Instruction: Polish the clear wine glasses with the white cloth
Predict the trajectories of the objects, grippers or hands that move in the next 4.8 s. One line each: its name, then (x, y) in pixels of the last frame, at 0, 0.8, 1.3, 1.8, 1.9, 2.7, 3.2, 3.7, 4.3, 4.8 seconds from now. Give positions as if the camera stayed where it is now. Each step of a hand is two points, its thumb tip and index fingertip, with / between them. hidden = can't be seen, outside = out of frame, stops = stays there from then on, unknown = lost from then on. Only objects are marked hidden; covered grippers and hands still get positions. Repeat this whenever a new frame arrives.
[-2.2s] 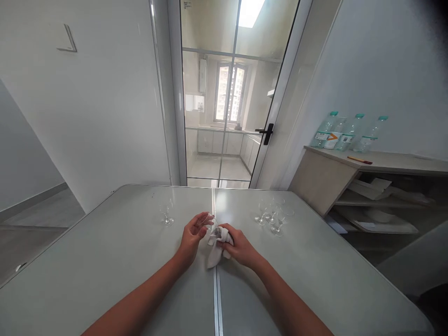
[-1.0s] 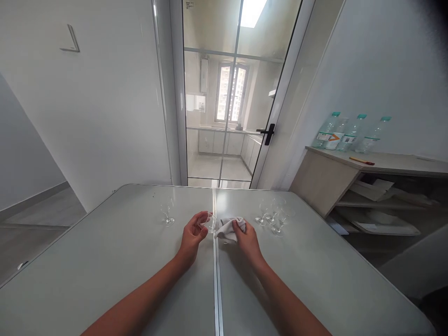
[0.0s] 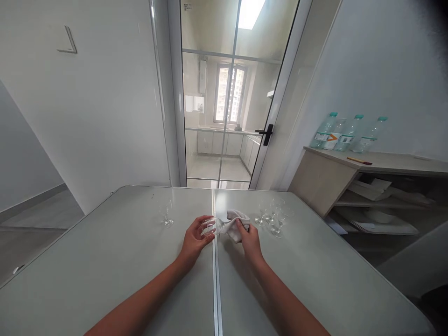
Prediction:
white cloth: (232, 227) (233, 231) (233, 232) (232, 232) (233, 230) (236, 234) (224, 242) (251, 236) (295, 250) (273, 248)
clear wine glass: (211, 227) (213, 228) (213, 229) (214, 229) (214, 229) (212, 228) (211, 232) (252, 221) (289, 227) (262, 225)
left hand: (214, 235)/(210, 219) (217, 236)/(212, 222) (217, 239)/(215, 222) (215, 237)/(212, 220) (217, 240)/(213, 221) (212, 231)/(208, 217) (217, 239)/(215, 224) (209, 229)/(213, 226) (213, 231)/(218, 236) (215, 234)/(219, 239)
right hand: (236, 219)/(235, 223) (235, 223)/(236, 225) (233, 224)/(235, 229) (233, 224)/(236, 227) (235, 223)/(236, 222) (238, 236)/(233, 232) (223, 242)/(222, 244) (246, 221)/(245, 219) (281, 232)/(282, 234) (263, 232)/(263, 235)

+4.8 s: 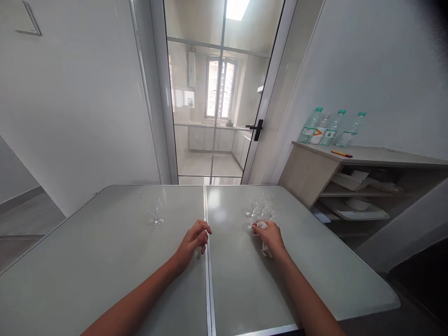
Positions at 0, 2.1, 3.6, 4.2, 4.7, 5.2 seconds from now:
white cloth: (265, 241) (177, 203) (235, 225) (225, 228) (232, 234) (219, 234)
clear wine glass: (156, 210) (162, 209) (209, 222) (216, 230) (219, 230) (213, 234)
right hand: (255, 226)/(255, 229) (168, 206)/(172, 204) (234, 214)/(238, 208) (229, 227)/(224, 220) (230, 230)/(221, 227) (233, 240)/(217, 238)

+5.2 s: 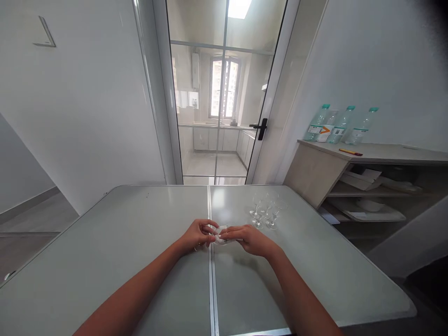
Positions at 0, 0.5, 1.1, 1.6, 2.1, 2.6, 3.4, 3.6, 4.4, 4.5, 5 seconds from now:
white cloth: (222, 234) (235, 236) (234, 236) (231, 230) (233, 230) (237, 229) (230, 222) (239, 219) (233, 229) (232, 227) (226, 227)
clear wine glass: (216, 234) (219, 232) (222, 231) (221, 227) (226, 229) (229, 228) (223, 224) (227, 225) (224, 226) stops
left hand: (218, 239)/(218, 229) (218, 240)/(218, 227) (216, 239)/(219, 227) (222, 236)/(220, 223) (225, 237)/(226, 225) (224, 236)/(227, 226) (223, 234)/(220, 222) (223, 234)/(222, 221) (224, 233)/(222, 222) (223, 232)/(219, 224) (221, 231)/(211, 232)
right hand: (236, 240)/(220, 238) (231, 236)/(223, 231) (228, 232)/(220, 227) (235, 229)/(227, 224) (238, 230)/(233, 227) (237, 222)/(233, 225) (242, 230)/(237, 224) (244, 229)/(241, 224) (236, 218)/(229, 215) (235, 216)/(228, 211) (231, 219)/(225, 212)

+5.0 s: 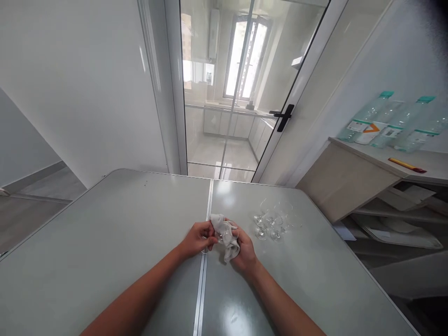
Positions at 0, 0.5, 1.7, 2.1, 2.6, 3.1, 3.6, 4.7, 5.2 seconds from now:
white cloth: (225, 236) hidden (220, 234) (221, 237) (221, 246) (221, 248) (222, 249) (221, 244) (224, 240)
clear wine glass: (221, 234) (223, 234) (217, 235) (220, 228) (221, 226) (214, 224) (213, 225) (211, 225) (209, 221)
left hand: (219, 239)/(208, 237) (219, 239)/(208, 239) (216, 236)/(213, 236) (217, 232)/(216, 214) (216, 231)/(221, 212) (210, 224)/(217, 211) (212, 233)/(216, 213) (211, 235)/(214, 212) (207, 229)/(209, 208)

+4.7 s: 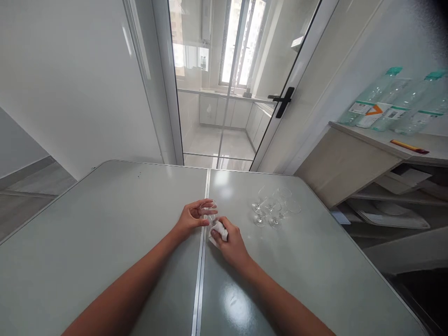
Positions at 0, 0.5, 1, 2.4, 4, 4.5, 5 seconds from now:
white cloth: (218, 232) (222, 229) (224, 241) (237, 231) (290, 266) (302, 289) outside
clear wine glass: (208, 214) (206, 211) (201, 206) (207, 214) (276, 224) stops
left hand: (208, 224)/(211, 201) (204, 218)/(206, 197) (199, 217)/(201, 196) (198, 216)/(204, 197) (213, 241)/(195, 234) stops
right hand: (212, 231)/(213, 229) (218, 224)/(216, 223) (220, 219)/(219, 219) (231, 225)/(226, 218) (277, 236)/(278, 237) unknown

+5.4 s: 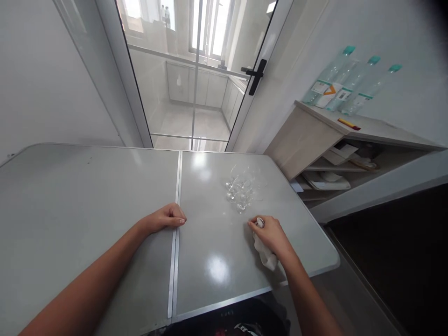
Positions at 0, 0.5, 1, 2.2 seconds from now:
white cloth: (265, 250) (250, 233) hidden (166, 185)
clear wine glass: (242, 200) (245, 199) hidden (129, 175)
left hand: (184, 224)/(166, 220) (185, 225)/(166, 220) (186, 230)/(167, 223) (178, 239)/(162, 230)
right hand: (250, 223)/(250, 227) (243, 207)/(246, 211) unknown

